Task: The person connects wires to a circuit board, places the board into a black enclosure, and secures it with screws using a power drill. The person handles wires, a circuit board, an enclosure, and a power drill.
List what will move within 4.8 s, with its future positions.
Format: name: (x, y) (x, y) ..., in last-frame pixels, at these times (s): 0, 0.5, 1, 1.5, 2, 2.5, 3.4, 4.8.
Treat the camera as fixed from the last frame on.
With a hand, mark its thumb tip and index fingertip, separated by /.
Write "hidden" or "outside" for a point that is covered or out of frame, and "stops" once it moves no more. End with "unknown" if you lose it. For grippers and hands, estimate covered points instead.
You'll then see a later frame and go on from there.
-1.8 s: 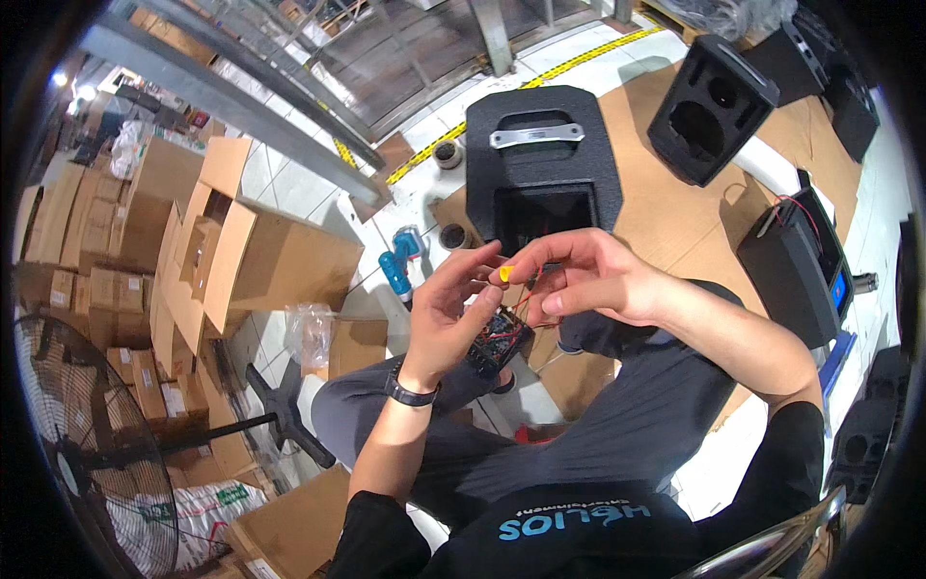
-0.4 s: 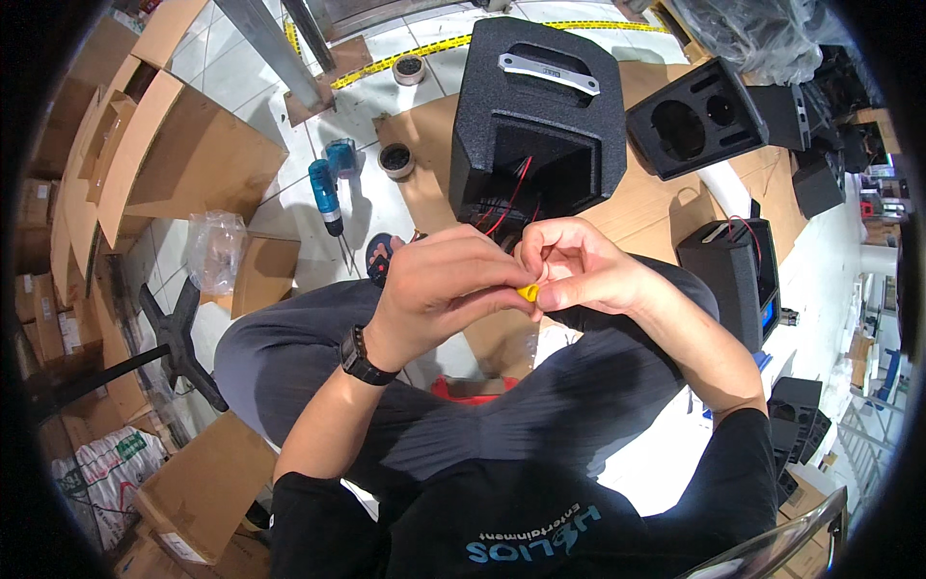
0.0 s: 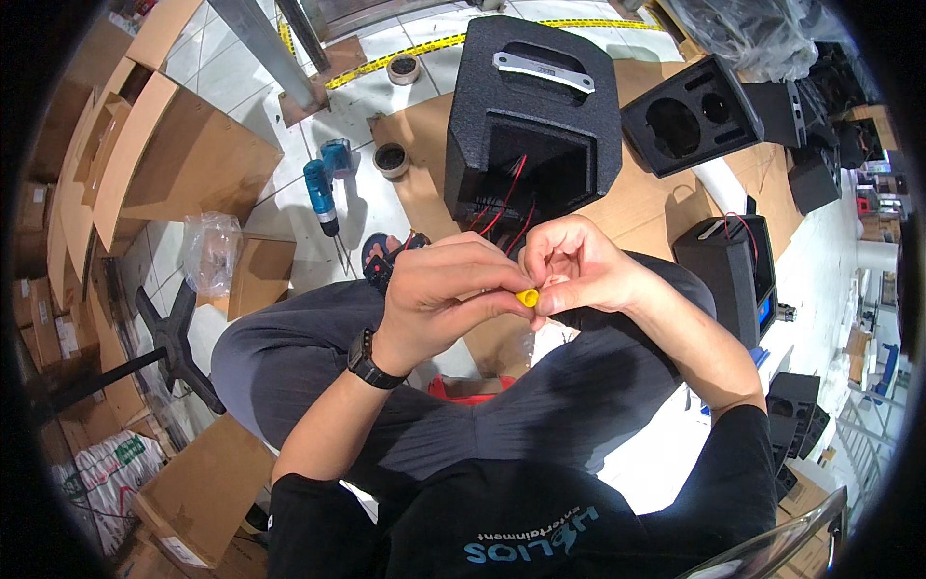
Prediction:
small yellow cap: (528, 298) (524, 297) (516, 294) (514, 298) (497, 279) (242, 182) (381, 191) (468, 157)
red and black wire with white connector: (506, 198) (506, 198) (506, 198) (506, 198) (506, 198) (490, 205) (471, 181) (481, 154)
left hand: (519, 312)/(521, 286) (517, 309)/(521, 286) (506, 307)/(506, 284) (506, 310)/(507, 287) (487, 285)/(486, 265) (247, 194)/(239, 181) (384, 203)/(374, 191) (466, 165)/(466, 159)
right hand: (545, 308)/(539, 286) (546, 300)/(535, 279) (536, 305)/(521, 278) (531, 298)/(521, 283) (531, 288)/(511, 263) (484, 270)/(473, 255) (480, 192)/(471, 190) (481, 177)/(470, 171)

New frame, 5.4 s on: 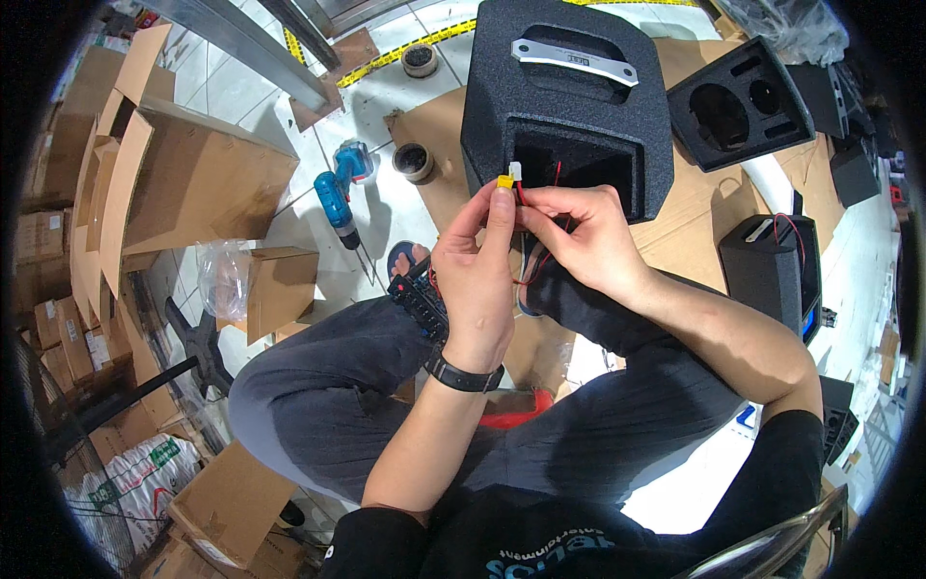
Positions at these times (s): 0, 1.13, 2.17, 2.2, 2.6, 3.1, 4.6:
small yellow cap: (505, 182) (504, 196) (470, 201) (473, 202) (497, 194) (499, 197) (434, 173)
left hand: (498, 193)/(502, 181) (510, 209)/(505, 189) (478, 211)/(467, 196) (482, 213)/(471, 198) (504, 209)/(495, 190) (507, 210)/(499, 189) (441, 185)/(428, 171)

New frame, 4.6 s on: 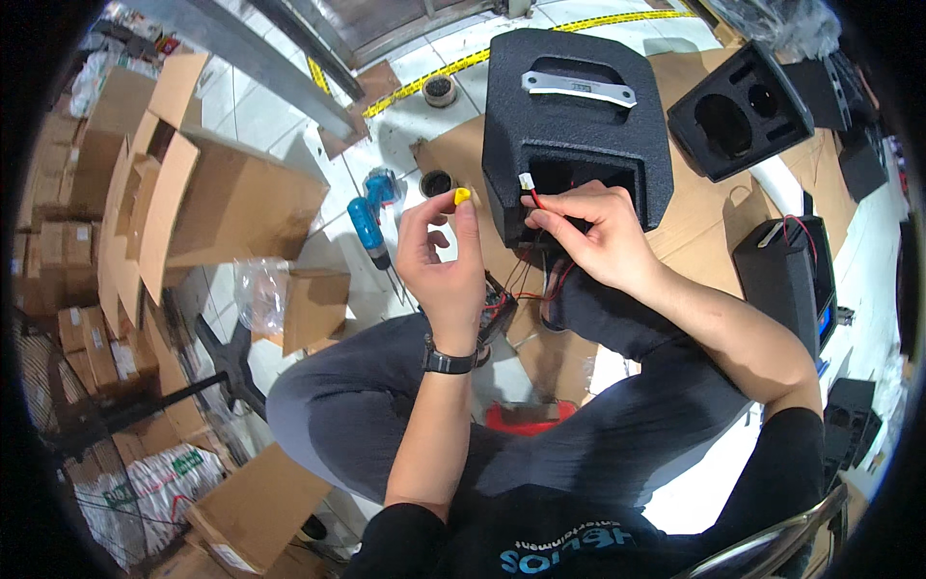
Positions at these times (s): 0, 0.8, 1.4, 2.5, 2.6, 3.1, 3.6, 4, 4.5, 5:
small yellow cap: (462, 195) (509, 134) (498, 130) stops
red and black wire with white connector: (535, 200) (547, 170) (548, 174) (545, 227) (528, 226) (525, 234) (551, 236) (561, 234) (558, 229) (553, 231)
orange glue tube: hidden hidden hidden hidden hidden (610, 287) (647, 267) (766, 263) (626, 299) (626, 297)
left hand: (466, 206)/(455, 195) (508, 145)/(497, 132) (486, 154)/(467, 138) (523, 200)/(532, 189) (504, 190)/(513, 184) (510, 211)/(518, 213) (529, 264)/(530, 261) (539, 280)/(543, 272) (560, 282)/(565, 270) (564, 281)/(570, 269)
right hand: (542, 217)/(529, 201) (547, 197)/(543, 179) (546, 197)/(545, 185) (758, 232)/(753, 196) (735, 260)/(735, 248) (611, 299)/(616, 293) (644, 271)/(650, 265) (766, 286)/(763, 255) (627, 305)/(622, 284) (622, 306)/(618, 277)

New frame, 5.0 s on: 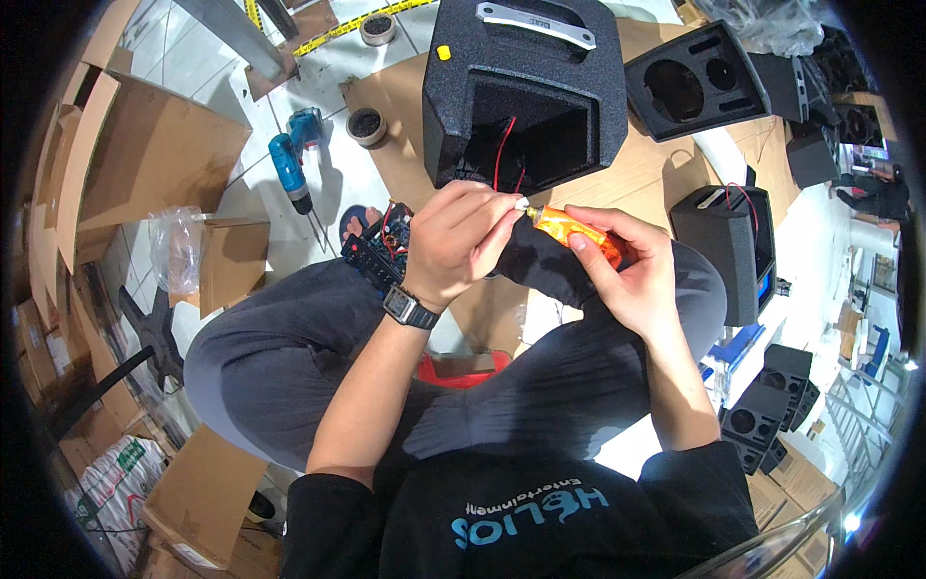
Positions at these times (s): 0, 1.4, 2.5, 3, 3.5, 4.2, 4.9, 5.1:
red and black wire with white connector: (498, 159) (496, 159) (496, 156) (499, 170) (460, 182) (515, 167) (472, 184) (467, 190)
orange glue tube: (576, 234) (576, 236) (577, 236) (785, 219) (550, 241) hidden hidden hidden
left hand: (507, 215)/(515, 200) (516, 218)/(517, 201) (505, 211)/(512, 194) (455, 191)/(461, 172) (414, 196)/(412, 179) (484, 176)/(481, 158) (460, 190)/(462, 180) (408, 214)/(404, 185)
right hand: (571, 243)/(567, 213) (573, 241)/(568, 214) (573, 244)/(568, 213) (783, 245)/(772, 183) (544, 246)/(552, 243) (621, 218)/(622, 209) (472, 195)/(468, 179) (471, 208)/(471, 193)

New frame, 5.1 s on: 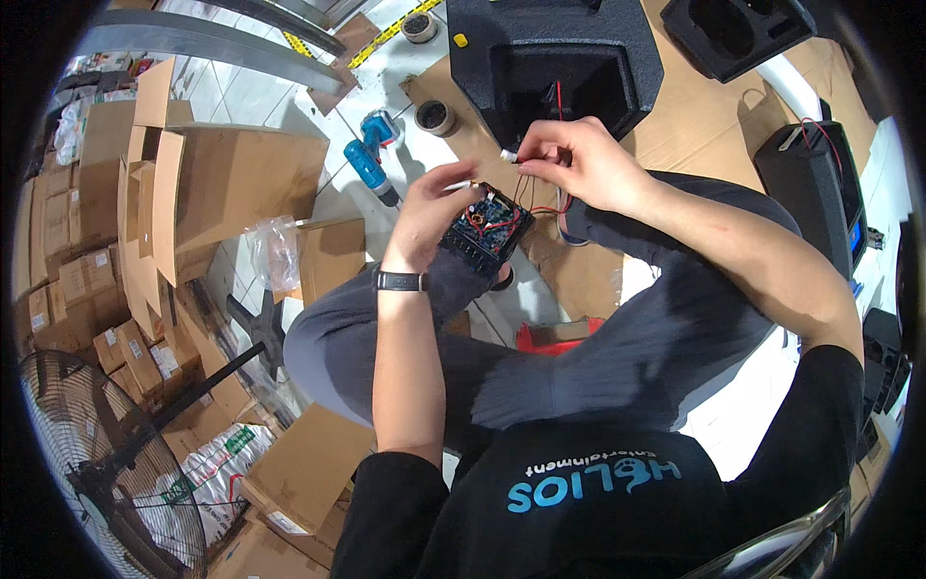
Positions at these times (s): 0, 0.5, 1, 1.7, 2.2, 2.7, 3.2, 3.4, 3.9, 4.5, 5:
red and black wire with white connector: (521, 159) (548, 131) (547, 131) (556, 148) (555, 151) (554, 152) (557, 150) (559, 152) (557, 154) (562, 147) (556, 168)
circuit board with black control panel: (485, 232) (489, 230) (499, 246) (519, 244) (526, 245) (529, 244) (527, 245) (530, 246) (534, 251) (534, 250) (526, 233)
left hand: (477, 191)/(472, 165) (463, 215)/(429, 230) (462, 208)/(429, 218) (473, 212)/(468, 228) (475, 216)/(479, 227) (476, 212)/(476, 221) (479, 213)/(480, 224) (478, 213)/(481, 222) (486, 225)/(492, 239) (490, 225)/(490, 234) (487, 224)/(475, 228)
right hand: (527, 175)/(526, 162) (523, 208)/(513, 200) (523, 210)/(517, 203) (560, 249)/(552, 239) (564, 256)/(560, 249) (566, 256)/(560, 250) (561, 251)/(565, 245) (562, 256)/(562, 252) (565, 261)/(564, 260) (574, 259)/(559, 250) (575, 166)/(566, 149)

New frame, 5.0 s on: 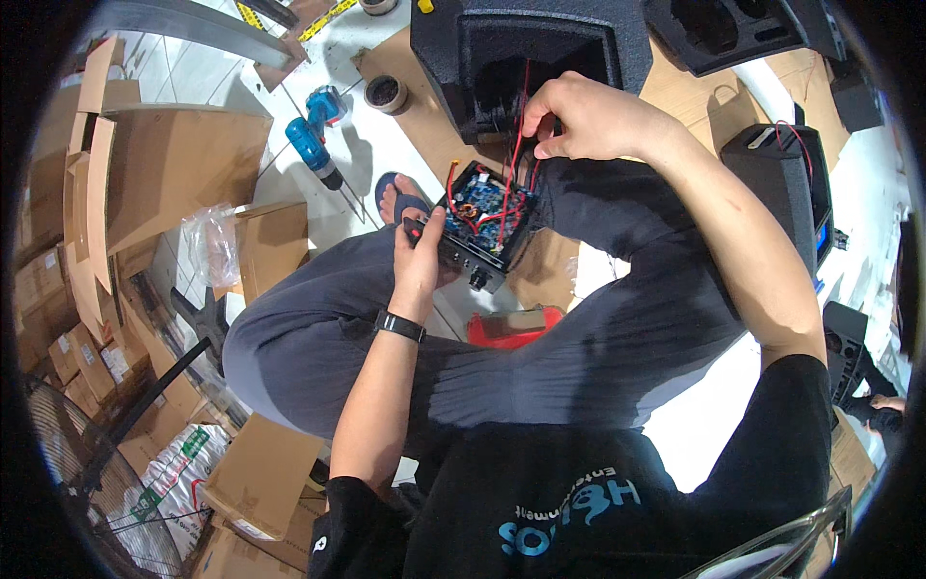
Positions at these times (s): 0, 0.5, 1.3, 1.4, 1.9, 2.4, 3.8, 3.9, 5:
circuit board with black control panel: (480, 221) (455, 237) (470, 230) (476, 229) (463, 233) (461, 230) (454, 248) stops
red and black wire with yellow connector: (535, 174) (535, 174) (535, 174) (535, 174) (540, 149) (532, 154) (501, 240) (498, 241) (606, 184)
left hand: (438, 211)/(424, 214) (425, 201)/(390, 213) (454, 183)/(403, 203) (449, 184)/(405, 199) (420, 204)/(401, 217) (433, 199)/(406, 182) (453, 188)/(452, 184) (453, 188)/(452, 183) (468, 206)/(475, 200)
right hand: (541, 152)/(532, 133) (586, 200)/(570, 175) (572, 186)/(558, 159) (574, 173)/(563, 157) (536, 211)/(528, 207) (520, 183)/(524, 179) (468, 349)/(460, 340) (471, 348)/(464, 333) (508, 174)/(504, 165)

